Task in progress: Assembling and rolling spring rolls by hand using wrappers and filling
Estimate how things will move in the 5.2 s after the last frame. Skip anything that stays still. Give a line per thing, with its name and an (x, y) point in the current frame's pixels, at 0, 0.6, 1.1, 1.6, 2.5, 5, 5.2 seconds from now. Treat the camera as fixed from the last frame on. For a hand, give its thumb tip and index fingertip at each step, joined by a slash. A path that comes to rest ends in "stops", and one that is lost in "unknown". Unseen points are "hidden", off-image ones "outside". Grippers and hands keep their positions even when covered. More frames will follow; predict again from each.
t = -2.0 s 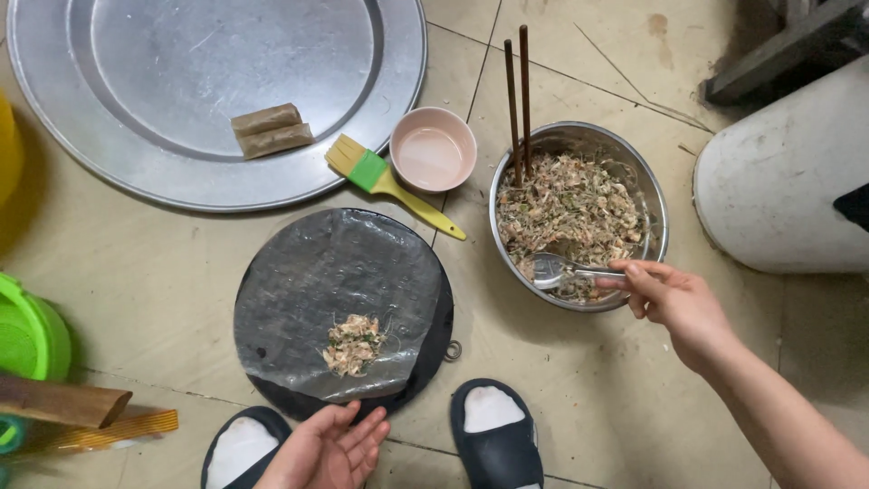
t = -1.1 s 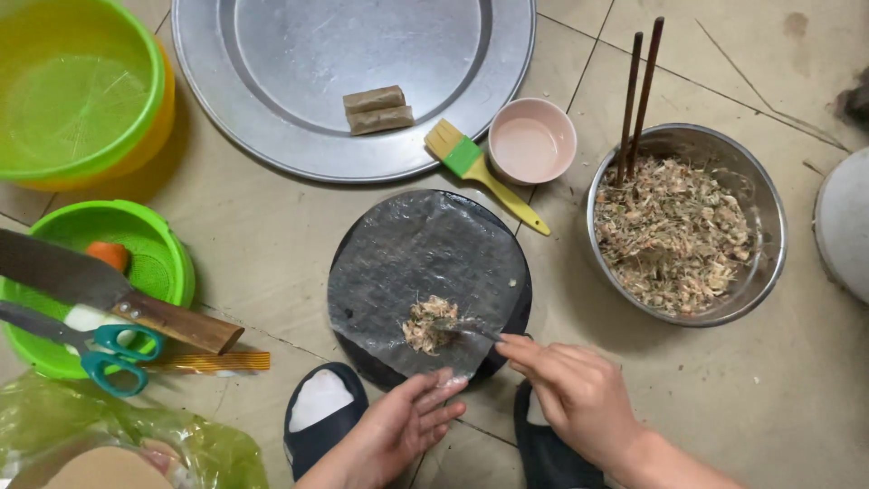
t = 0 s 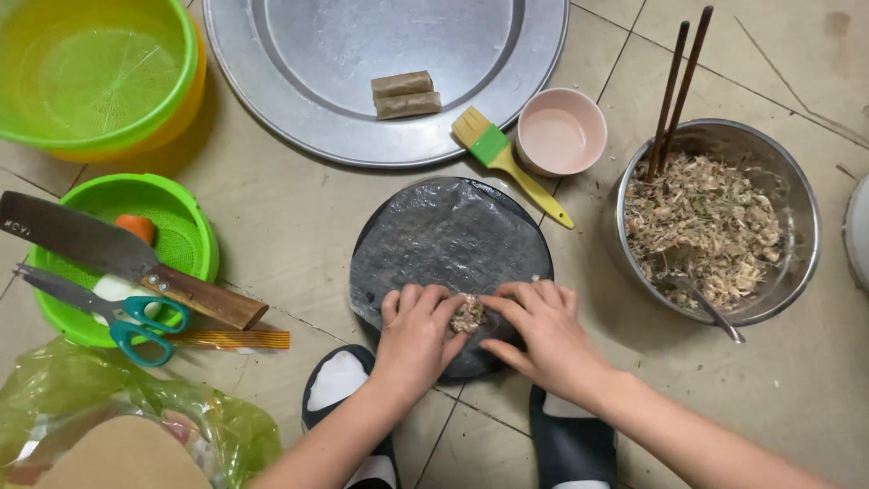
rice paper wrapper with filling (spring roll): (451, 272) (450, 270) (449, 271) (448, 265) (440, 256) hidden (449, 220)
left hand: (464, 337)/(461, 298) (454, 349)/(440, 305) (442, 372)/(447, 328) (440, 347)/(440, 337) (462, 314)/(460, 283) unknown
right hand: (486, 345)/(483, 303) (470, 337)/(478, 302) (488, 356)/(488, 350) (479, 325)/(481, 322) (479, 307)/(469, 268) unknown

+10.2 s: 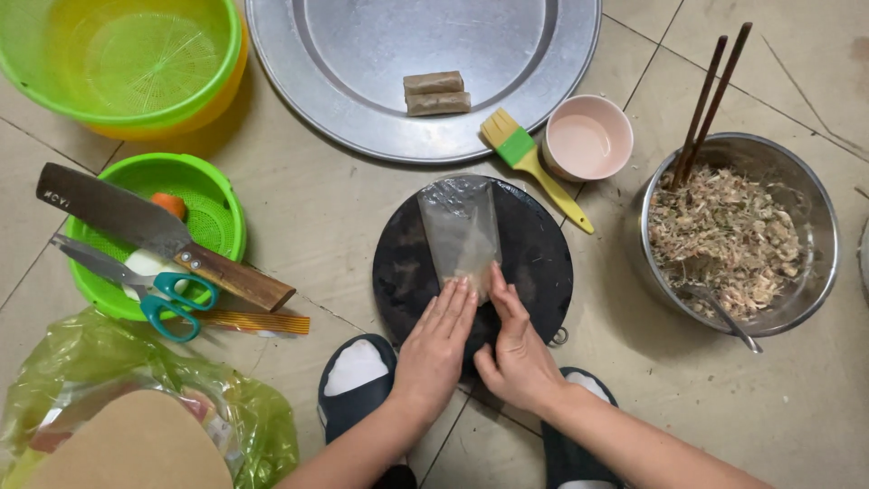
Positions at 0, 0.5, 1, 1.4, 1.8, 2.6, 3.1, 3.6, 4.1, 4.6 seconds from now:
rice paper wrapper with filling (spring roll): (462, 240) (461, 241) (459, 239) (461, 238) (464, 242) (465, 247) (461, 239) (461, 236) (469, 266) (469, 268)
left hand: (461, 331)/(475, 292) (465, 311)/(471, 282) (459, 311)/(464, 282) (466, 320)/(478, 287) (466, 319)/(483, 287) (459, 293)/(463, 271) (452, 255)/(452, 246) (449, 267)/(447, 248) (448, 302)/(440, 274) (450, 279)/(432, 263)
right hand: (489, 343)/(491, 293) (481, 304)/(488, 257) (477, 307)/(466, 289) (477, 319)/(468, 286) (499, 307)/(500, 279) (487, 284)/(481, 263) (485, 254)/(483, 240) (485, 269)/(480, 247) (488, 291)/(486, 275) (492, 271)/(498, 268)

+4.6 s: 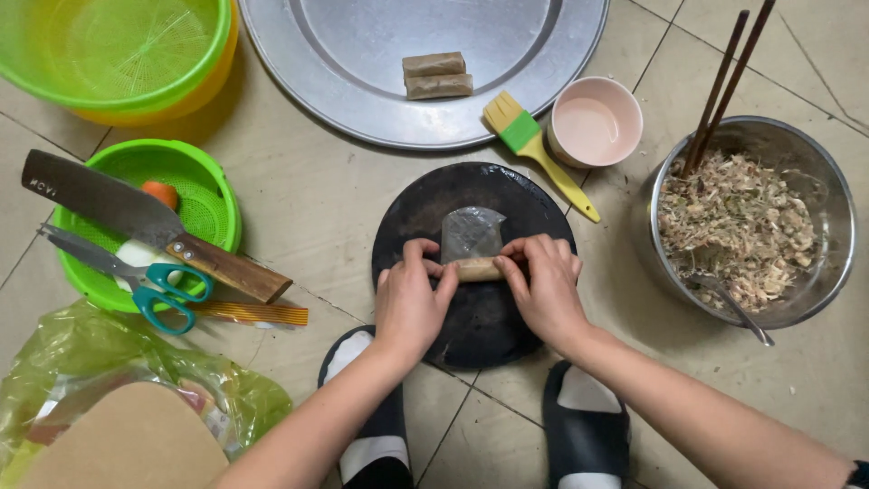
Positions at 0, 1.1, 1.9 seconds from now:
rice paper wrapper with filling (spring roll): (474, 258) (474, 243) (486, 219)
left hand: (454, 269)/(435, 253) (457, 259)/(452, 228) (470, 231)/(469, 213)
right hand: (497, 261)/(503, 258) (501, 249)/(490, 231) (508, 200)/(511, 194)

